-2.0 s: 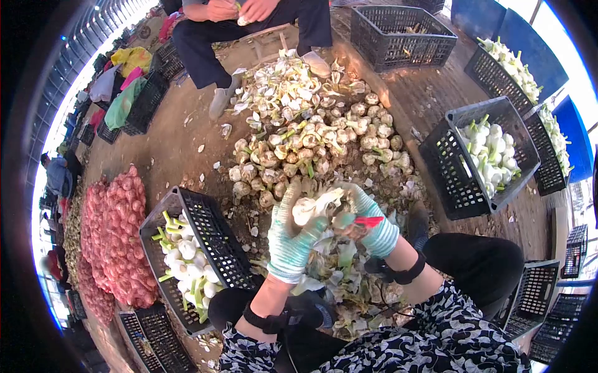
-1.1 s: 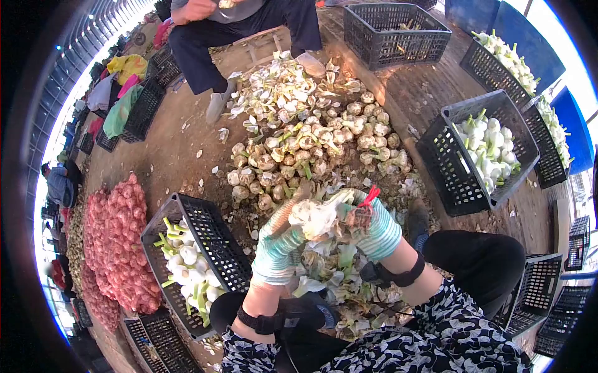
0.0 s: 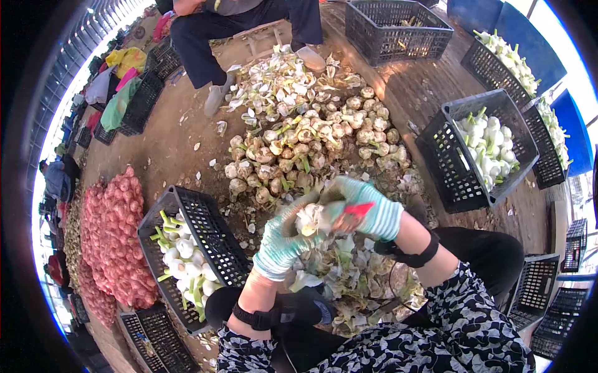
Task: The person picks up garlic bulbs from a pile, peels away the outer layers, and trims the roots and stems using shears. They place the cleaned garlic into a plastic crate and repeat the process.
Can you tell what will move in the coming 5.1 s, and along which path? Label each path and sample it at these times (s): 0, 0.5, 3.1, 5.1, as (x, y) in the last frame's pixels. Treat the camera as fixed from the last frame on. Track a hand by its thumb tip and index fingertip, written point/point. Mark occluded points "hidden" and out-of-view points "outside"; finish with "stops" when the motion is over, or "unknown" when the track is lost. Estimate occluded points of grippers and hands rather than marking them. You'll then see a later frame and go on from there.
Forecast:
red-handled shears: (355, 211) (359, 180) (366, 132) (321, 215)
garlic bulb with green stem: hidden hidden (379, 123) (285, 203)
left hand: (325, 238)/(314, 199) (322, 237)/(307, 197) (311, 221)/(296, 188) (294, 208)/(280, 187)
right hand: (331, 197)/(325, 198) (351, 180)/(344, 179) (373, 133)/(378, 129) (313, 208)/(309, 196)

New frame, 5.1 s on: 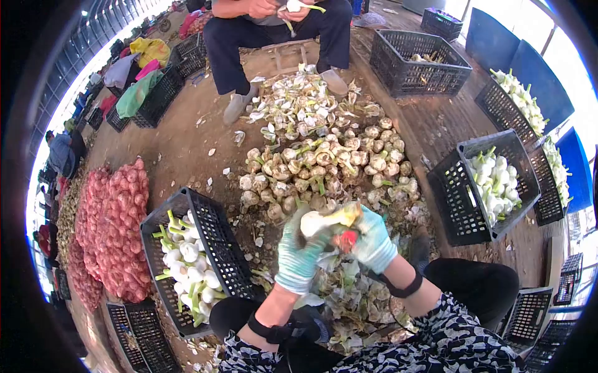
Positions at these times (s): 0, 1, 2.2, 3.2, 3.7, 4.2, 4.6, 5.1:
red-handled shears: (347, 239) (365, 225) (327, 265) (458, 184) (370, 198) (374, 210) (361, 225) (357, 230)
garlic bulb with green stem: (314, 224) (327, 242) (310, 237) (454, 151) hidden hidden hidden hidden
garlic bulb with long stem: hidden hidden hidden hidden (385, 190) (325, 219) (320, 225) (322, 232)
left hand: (324, 229)/(310, 208) (342, 260)/(332, 221) (299, 219)/(301, 211) (324, 212)/(312, 200) (334, 219)/(330, 210) (325, 221)/(323, 208) (330, 236)/(314, 210) (336, 242)/(315, 218)
right hand: (340, 231)/(338, 220) (378, 194)/(368, 192) (324, 248)/(329, 236) (445, 164)/(425, 151) (376, 202)/(378, 195) (361, 202)/(355, 192) (340, 219)/(333, 204) (335, 230)/(331, 217)

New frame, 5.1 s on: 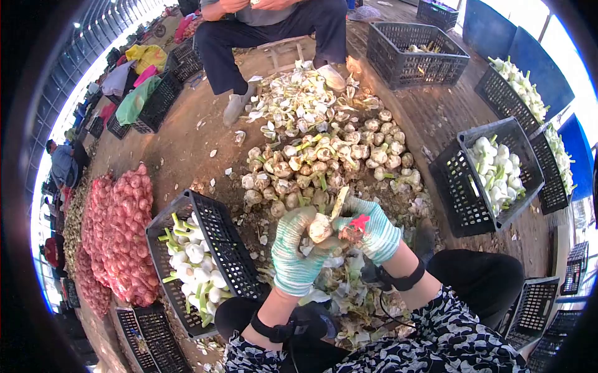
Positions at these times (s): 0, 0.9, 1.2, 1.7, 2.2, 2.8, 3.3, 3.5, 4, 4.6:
red-handled shears: (356, 225) (364, 221) (369, 231) (379, 218) (377, 221) (386, 200) (385, 193) (390, 205) (383, 198) (367, 223)
garlic bulb with long stem: (320, 228) (326, 221) (333, 229) (368, 253) (339, 228) (338, 221) (345, 240) (333, 227) (334, 227) (309, 244)
left hand: (335, 237)/(313, 214) (338, 229)/(325, 209) (337, 235)/(326, 213) (326, 235)/(336, 221) (349, 240)/(337, 214) (348, 235)/(335, 203) (347, 253)/(343, 219) (342, 240)/(332, 208) (346, 240)/(330, 203) (295, 213)/(308, 208)
right hand: (334, 225)/(330, 213) (352, 209)/(343, 207) (349, 235)/(351, 214) (379, 229)/(354, 230) (362, 225)/(360, 220) (389, 185)/(380, 182) (375, 186)/(373, 181) (374, 208)/(359, 189) (376, 192)/(369, 196) (353, 208)/(340, 215)

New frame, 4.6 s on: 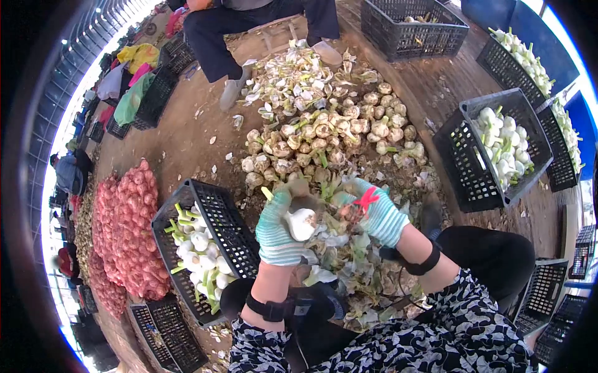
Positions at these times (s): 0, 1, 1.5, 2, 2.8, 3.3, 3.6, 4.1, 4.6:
red-handled shears: (364, 200) (336, 228) (346, 211) (330, 241) (347, 216) (363, 190) (344, 194) (460, 154) (400, 149)
garlic bulb with long stem: (301, 224) (293, 228) (298, 227) (298, 226) (284, 231) (303, 231) (316, 233) (427, 132) hidden
left hand: (283, 192)/(298, 186) (271, 203)/(284, 199) (274, 202)/(284, 197) (278, 202)/(287, 197) (267, 204)/(276, 207) (293, 206)/(301, 208) (306, 205)/(315, 198) (288, 190)/(297, 187) (323, 190)/(326, 186)
right hand: (348, 183)/(335, 191) (337, 211)/(332, 210) (331, 201)/(318, 215) (318, 224)/(312, 211) (337, 214)/(333, 202) (343, 183)/(332, 180) (342, 172)/(328, 175) (460, 136)/(424, 121) (404, 156)/(408, 149)

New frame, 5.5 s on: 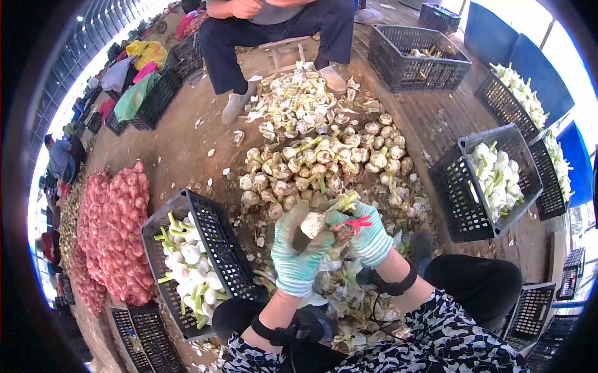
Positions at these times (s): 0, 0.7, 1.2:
red-handled shears: (355, 224) (352, 212) (361, 233)
garlic bulb with thick stem: (314, 225) (319, 231) (327, 230)
left hand: (328, 235)/(304, 209) (335, 243)/(322, 221) (311, 221)/(307, 207)
right hand: (356, 196)/(335, 198) (348, 216)/(339, 212) (350, 213)/(333, 218)

